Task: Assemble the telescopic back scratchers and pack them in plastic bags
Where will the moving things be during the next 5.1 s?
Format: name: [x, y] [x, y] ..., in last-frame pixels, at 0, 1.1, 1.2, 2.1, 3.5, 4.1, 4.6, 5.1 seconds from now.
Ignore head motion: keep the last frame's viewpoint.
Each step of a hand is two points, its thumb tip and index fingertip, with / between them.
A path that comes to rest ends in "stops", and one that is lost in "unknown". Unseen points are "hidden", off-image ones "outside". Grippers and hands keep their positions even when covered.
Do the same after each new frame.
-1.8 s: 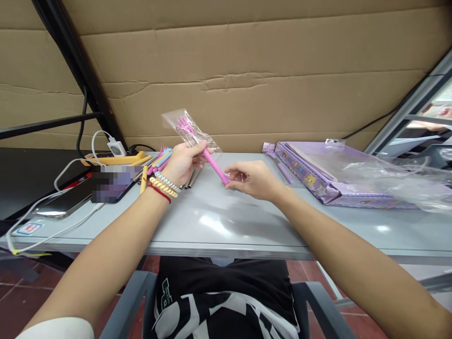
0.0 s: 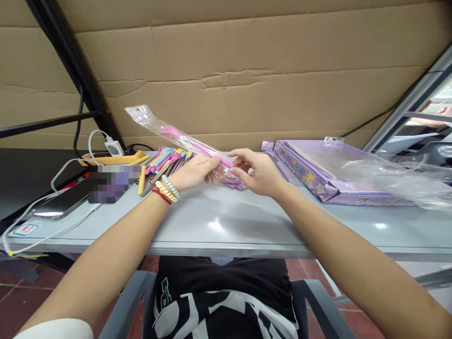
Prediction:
pink back scratcher with pink handle: [198, 147] [196, 156] [195, 158] [208, 167] [206, 150] [202, 148] [209, 155] [208, 153]
clear plastic bag: [185, 140] [191, 154] [191, 157] [203, 165] [200, 146] [199, 146] [206, 153] [205, 152]
left hand: [227, 155]/[227, 174] [238, 182]/[235, 192] [239, 182]/[235, 193] [241, 203]/[222, 209] [211, 142]/[205, 147] [207, 138]/[201, 146] [216, 143]/[211, 154] [216, 143]/[209, 154]
right hand: [233, 169]/[227, 159] [231, 174]/[229, 172] [231, 172]/[230, 171] [220, 175]/[230, 185] [237, 182]/[223, 160] [232, 174]/[228, 155] [225, 185]/[226, 162] [226, 188]/[219, 166]

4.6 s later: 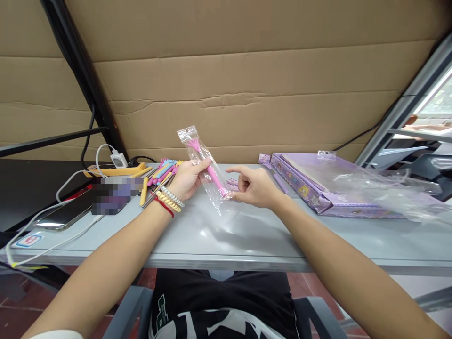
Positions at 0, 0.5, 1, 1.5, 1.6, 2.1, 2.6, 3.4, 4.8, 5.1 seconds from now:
pink back scratcher with pink handle: [208, 169] [208, 167] [204, 165] [198, 165] [199, 165] [206, 167] [206, 164] [215, 169] [215, 155] [214, 153]
clear plastic bag: [206, 167] [205, 166] [202, 166] [195, 162] [196, 161] [201, 156] [200, 156] [217, 167] [218, 150] [217, 147]
left hand: [215, 158]/[211, 168] [215, 157]/[208, 168] [213, 158]/[206, 167] [207, 157]/[202, 164] [208, 158]/[202, 165] [217, 158]/[209, 166] [219, 160]/[213, 164] [219, 185]/[214, 181] [207, 182]/[210, 171] [205, 180]/[210, 170]
right hand: [224, 197]/[225, 174] [224, 199]/[218, 179] [229, 197]/[218, 179] [224, 210]/[226, 208] [223, 207]/[227, 207] [215, 194]/[223, 194] [217, 182]/[229, 185] [239, 175]/[242, 176] [233, 181]/[232, 181] [229, 196]/[228, 187]

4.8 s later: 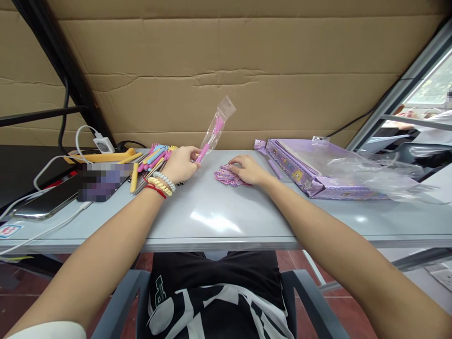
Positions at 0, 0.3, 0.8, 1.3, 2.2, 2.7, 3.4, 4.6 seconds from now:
pink back scratcher with pink handle: [210, 139] [209, 137] [211, 140] [213, 141] [215, 162] [218, 166] [215, 164] [214, 164]
clear plastic bag: [213, 134] [212, 130] [215, 132] [218, 133] [219, 160] stops
small purple label card: hidden hidden hidden [234, 172] [250, 144] [251, 142] [261, 141] [255, 142]
left hand: [201, 168]/[204, 156] [199, 166]/[204, 155] [196, 163]/[201, 153] [196, 164]/[203, 153] [201, 180]/[208, 173] [201, 182]/[212, 174] [196, 179]/[205, 175] [198, 177]/[203, 171]
right hand: [228, 167]/[227, 167] [224, 182]/[222, 173] [229, 178]/[228, 174] [228, 175]/[232, 172] [251, 145]/[254, 147] [253, 147]/[253, 152] [262, 140]/[268, 139] [261, 141]/[261, 140]

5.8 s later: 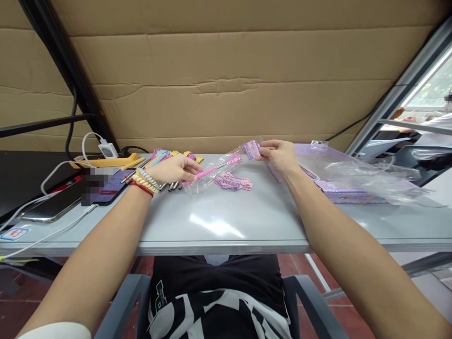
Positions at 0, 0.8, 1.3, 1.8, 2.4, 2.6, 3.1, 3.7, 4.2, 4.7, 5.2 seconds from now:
pink back scratcher with pink handle: [213, 170] [215, 172] [216, 174] [215, 172] [217, 158] [209, 142] [204, 144] [210, 149] [218, 148] [261, 158] [254, 163]
clear plastic bag: [220, 168] [221, 170] [222, 172] [220, 170] [221, 154] [211, 132] [198, 131] [205, 136] [211, 139] [261, 157] [254, 161]
small purple label card: [252, 150] [253, 155] [254, 156] [252, 155] [242, 129] [214, 93] [181, 91] [190, 105] [190, 109] [250, 153] [248, 148]
left hand: [198, 183]/[204, 176] [198, 185]/[205, 179] [199, 186]/[205, 178] [199, 184]/[205, 177] [208, 178]/[211, 165] [212, 167]/[210, 159] [220, 170]/[213, 161] [226, 166]/[223, 165] [221, 158]/[223, 156] [213, 162]/[212, 159] [217, 168]/[216, 165]
right hand: [257, 150]/[260, 146] [256, 148]/[254, 150] [254, 148]/[257, 149] [257, 136]/[251, 150] [248, 147]/[257, 140] [224, 173]/[223, 165] [214, 184]/[219, 183] [221, 181]/[223, 181] [229, 174]/[237, 176] [264, 167]/[268, 168] [254, 174]/[258, 169]

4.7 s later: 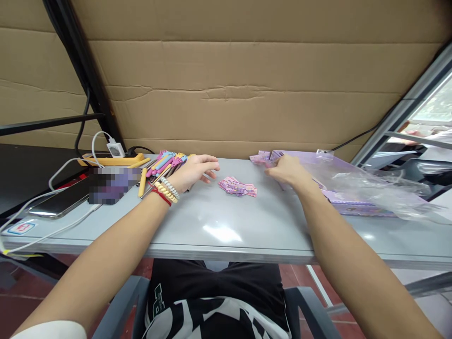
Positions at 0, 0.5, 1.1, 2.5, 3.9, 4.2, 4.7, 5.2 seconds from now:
pink back scratcher with pink handle: [267, 165] [260, 169] hidden [256, 162] stops
clear plastic bag: [268, 164] [259, 167] [255, 161] stops
telescopic metal rod with pink claw: hidden hidden hidden hidden [195, 162] [216, 158] [236, 172] [239, 174]
left hand: [220, 166]/[219, 164] [224, 172]/[222, 170] [211, 177]/[212, 175] [185, 169]/[181, 170] [194, 167]/[189, 171] [214, 166]/[208, 170] [189, 151]/[190, 155] [163, 161]/[159, 165]
right hand: [270, 174]/[274, 175] [259, 180]/[262, 175] [251, 170]/[252, 166] [241, 183]/[240, 184] [241, 183]/[240, 184] [235, 180]/[227, 164] [235, 173]/[237, 173] [235, 174]/[239, 174]

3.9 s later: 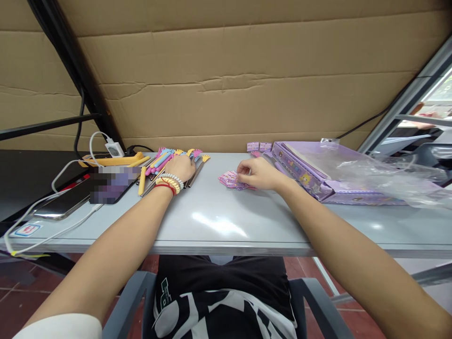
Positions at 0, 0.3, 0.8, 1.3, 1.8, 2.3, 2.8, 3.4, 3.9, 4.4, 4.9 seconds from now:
telescopic metal rod with pink claw: [194, 158] [215, 153] [236, 166] [238, 168] [239, 168] [239, 167] [238, 165] [234, 152] [233, 159] [238, 136] [243, 132]
pink scratcher handle: hidden hidden hidden hidden hidden hidden hidden [212, 161] [217, 161] [157, 141] [139, 136]
left hand: [193, 163]/[188, 167] [213, 161]/[208, 165] [187, 147]/[188, 150] [162, 158]/[159, 163] [160, 162]/[162, 164] [160, 159]/[157, 164] [178, 147]/[174, 151] [214, 161]/[217, 162] [221, 162]/[218, 163] [160, 139]/[164, 141] [136, 135]/[142, 136]
right hand: [241, 177]/[240, 178] [235, 174]/[226, 158] [234, 167]/[237, 167] [234, 168]/[239, 168] [234, 169]/[238, 169] [234, 169]/[239, 169] [234, 164]/[240, 165] [241, 147]/[245, 141] [236, 155]/[247, 156] [321, 126]/[334, 122] [365, 120]/[389, 123]

